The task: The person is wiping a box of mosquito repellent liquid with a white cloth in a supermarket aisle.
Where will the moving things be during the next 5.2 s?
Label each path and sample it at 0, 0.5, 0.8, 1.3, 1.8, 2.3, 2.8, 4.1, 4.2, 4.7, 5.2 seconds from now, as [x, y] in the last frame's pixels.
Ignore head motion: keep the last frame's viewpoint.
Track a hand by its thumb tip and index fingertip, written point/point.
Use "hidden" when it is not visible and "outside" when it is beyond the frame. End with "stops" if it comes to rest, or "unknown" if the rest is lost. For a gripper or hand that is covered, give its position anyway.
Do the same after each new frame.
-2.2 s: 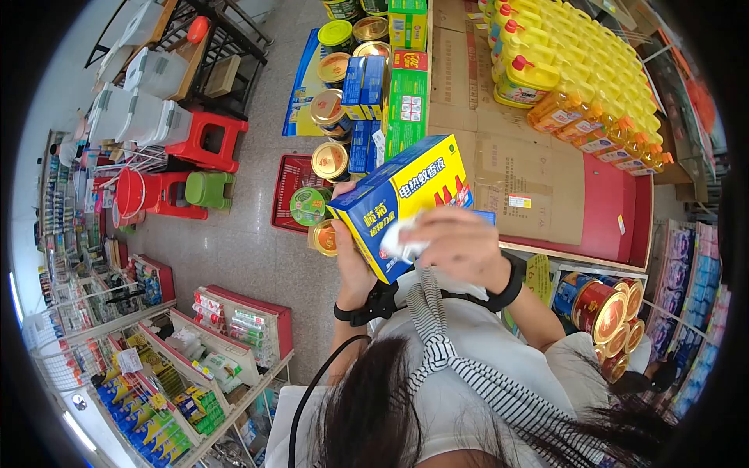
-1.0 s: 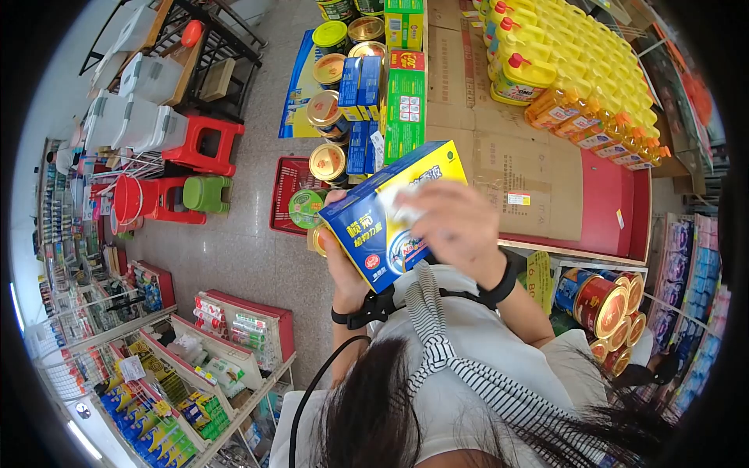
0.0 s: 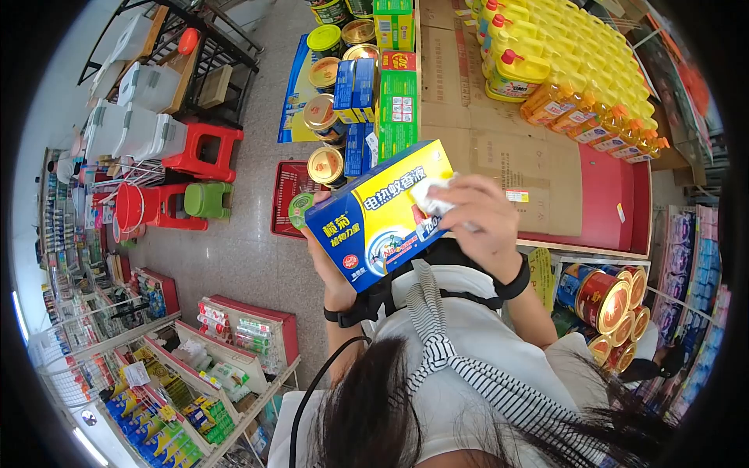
blue and yellow mosquito repellent box: [382, 215] [389, 210] [386, 210] [395, 212] [472, 243] [485, 209] [469, 210] stops
white cloth: [433, 197] [427, 200] [440, 221] [485, 193] [506, 253] [505, 240] [489, 239] [493, 241] [494, 240] [495, 242] [499, 242]
left hand: [298, 224]/[328, 189] [305, 220]/[333, 186] [303, 223]/[330, 188] [309, 221]/[335, 189] [431, 300]/[464, 237] [442, 203]/[445, 183] [432, 192]/[428, 186] [438, 193]/[441, 191] [438, 194]/[440, 190] [438, 196]/[439, 191] [436, 201]/[436, 194]
right hand: [451, 213]/[450, 216] [444, 215]/[445, 220] [455, 244]/[458, 249] [493, 209]/[484, 207] [534, 216]/[490, 199] [518, 212]/[507, 205] [499, 208]/[498, 195] [503, 210]/[498, 200] stops

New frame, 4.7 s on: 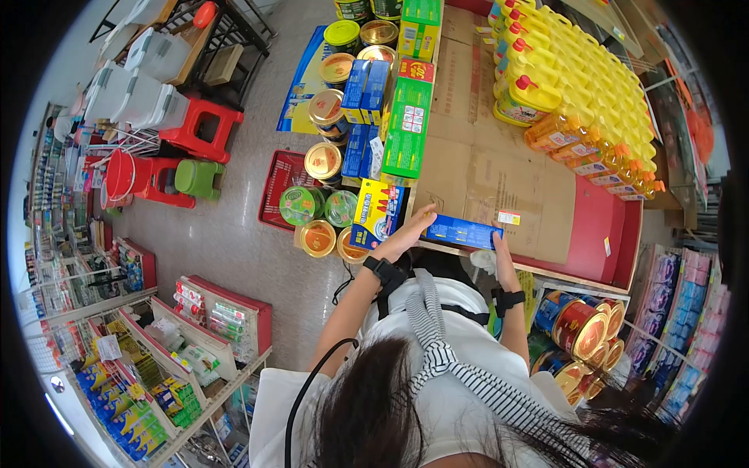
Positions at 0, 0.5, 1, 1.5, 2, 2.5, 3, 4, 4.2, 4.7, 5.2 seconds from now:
blue and yellow mosquito repellent box: [462, 233] [463, 229] [463, 228] [471, 229] [521, 262] [539, 279] [436, 297] [257, 278] [272, 242] [297, 167] [333, 145]
white cloth: [483, 260] [487, 260] [484, 260] [482, 261] [527, 288] [535, 299] [461, 320] [342, 296] [317, 289] [284, 195] [311, 171]
blue and yellow mosquito repellent box: [450, 241] [450, 241] [450, 241] [450, 241] [470, 234] [494, 243] [371, 259] [249, 232] [275, 194] [317, 159] hidden
left hand: [434, 209]/[435, 203] [431, 213]/[432, 205] [427, 216]/[431, 206] [436, 214]/[433, 203] [500, 253]/[488, 221] [534, 275]/[524, 240] [400, 305]/[388, 266] [214, 265]/[221, 238] [224, 219]/[241, 192] [290, 128]/[310, 130] [342, 106]/[356, 116]
right hand: [496, 229]/[487, 219] [495, 230]/[488, 223] [494, 226]/[487, 220] [497, 230]/[488, 222] [551, 259]/[538, 238] [569, 288]/[558, 265] [491, 303]/[482, 269] [297, 298]/[316, 262] [305, 274]/[331, 241] [298, 201]/[321, 199] [327, 172]/[350, 177]

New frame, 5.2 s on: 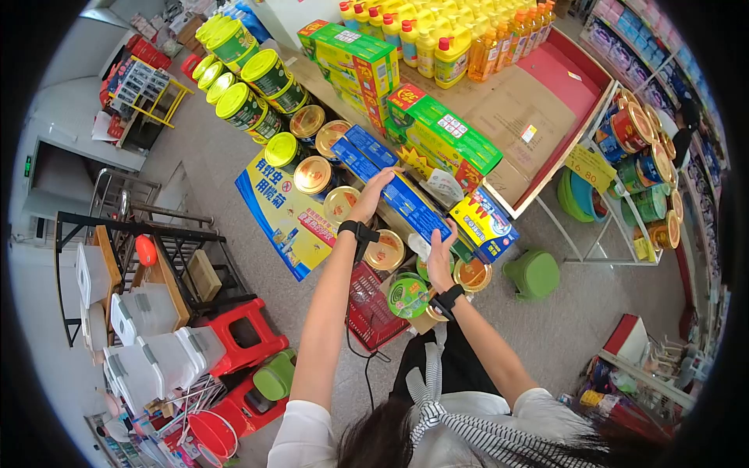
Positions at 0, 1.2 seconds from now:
blue and yellow mosquito repellent box: [415, 208] [401, 233]
white cloth: [419, 246] [409, 278]
left hand: [393, 172]/[405, 171] [376, 201]/[379, 202]
right hand: [438, 229]/[448, 218] [415, 256]/[430, 245]

